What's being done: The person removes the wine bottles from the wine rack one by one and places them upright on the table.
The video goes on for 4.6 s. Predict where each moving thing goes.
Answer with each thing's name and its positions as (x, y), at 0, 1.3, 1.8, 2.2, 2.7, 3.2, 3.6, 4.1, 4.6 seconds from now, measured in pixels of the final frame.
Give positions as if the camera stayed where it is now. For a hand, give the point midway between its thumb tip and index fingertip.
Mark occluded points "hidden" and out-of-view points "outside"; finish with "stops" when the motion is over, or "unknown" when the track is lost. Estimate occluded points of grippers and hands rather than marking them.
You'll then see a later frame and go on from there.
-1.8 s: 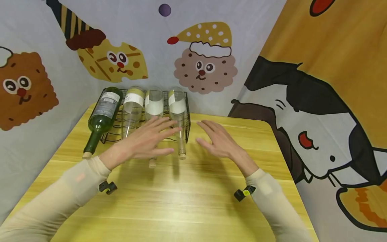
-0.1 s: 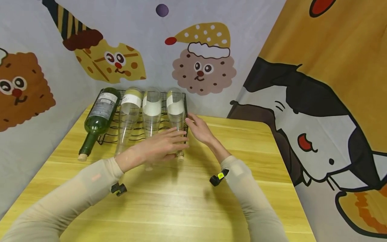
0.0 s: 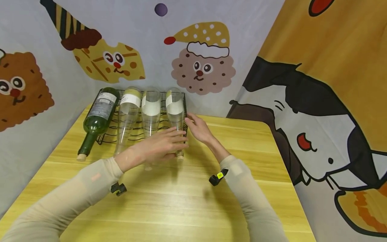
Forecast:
clear glass wine bottle with white label and cork: (176, 118) (176, 119) (177, 119) (178, 116) (177, 109) (177, 105) stops
left hand: (182, 152) (179, 145) (180, 142) (182, 134) (181, 122) (179, 111) (180, 103) (182, 100) (179, 99)

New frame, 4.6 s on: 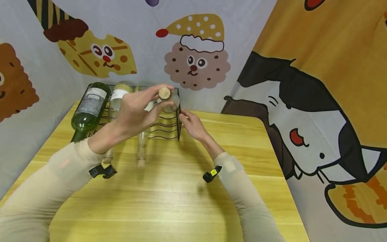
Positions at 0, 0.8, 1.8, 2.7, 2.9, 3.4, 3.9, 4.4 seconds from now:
clear glass wine bottle with white label and cork: (169, 101) (164, 115) (175, 150) stops
left hand: (172, 96) (166, 103) (185, 130) (189, 130) (188, 126) (185, 128) (177, 135) (162, 131)

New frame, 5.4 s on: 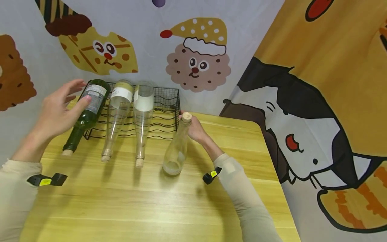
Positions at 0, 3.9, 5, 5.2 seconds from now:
clear glass wine bottle with white label and cork: (177, 151) (178, 151) (198, 143) (205, 138)
left hand: (87, 88) (74, 105) stops
right hand: (180, 113) (179, 130) (205, 119) (213, 113)

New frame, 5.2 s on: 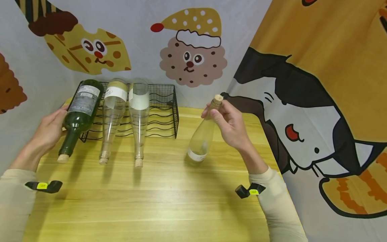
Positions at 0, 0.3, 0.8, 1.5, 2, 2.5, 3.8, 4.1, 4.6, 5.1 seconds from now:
clear glass wine bottle with white label and cork: (203, 134) (214, 127) (222, 121) (239, 114) (249, 114) (252, 115) stops
right hand: (210, 109) (222, 100) (236, 90) (256, 83) (268, 83) (272, 83) (279, 83) (280, 85) (259, 90) (218, 99)

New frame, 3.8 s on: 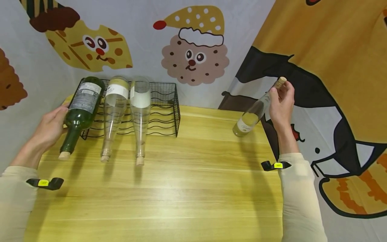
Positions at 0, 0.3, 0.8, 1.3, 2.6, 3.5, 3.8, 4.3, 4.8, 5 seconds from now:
left hand: (68, 104) (68, 104) (68, 104) (68, 104) (68, 104) (68, 104) (62, 102) (63, 97) (93, 107) (110, 116)
right hand: (281, 83) (283, 84) (261, 90) (220, 98) (180, 104) (178, 107) stops

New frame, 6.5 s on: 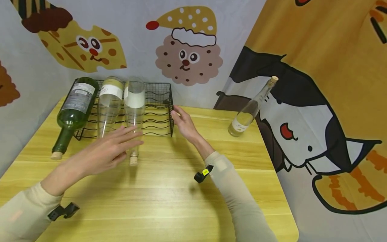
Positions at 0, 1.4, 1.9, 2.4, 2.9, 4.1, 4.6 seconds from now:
clear glass wine bottle with wide white label and cork: (134, 115) (136, 114) (138, 115) (138, 112) (136, 102) (132, 101) (128, 111)
left hand: (136, 146) (139, 147) (139, 146) (141, 137) (133, 119) (119, 107) (109, 109)

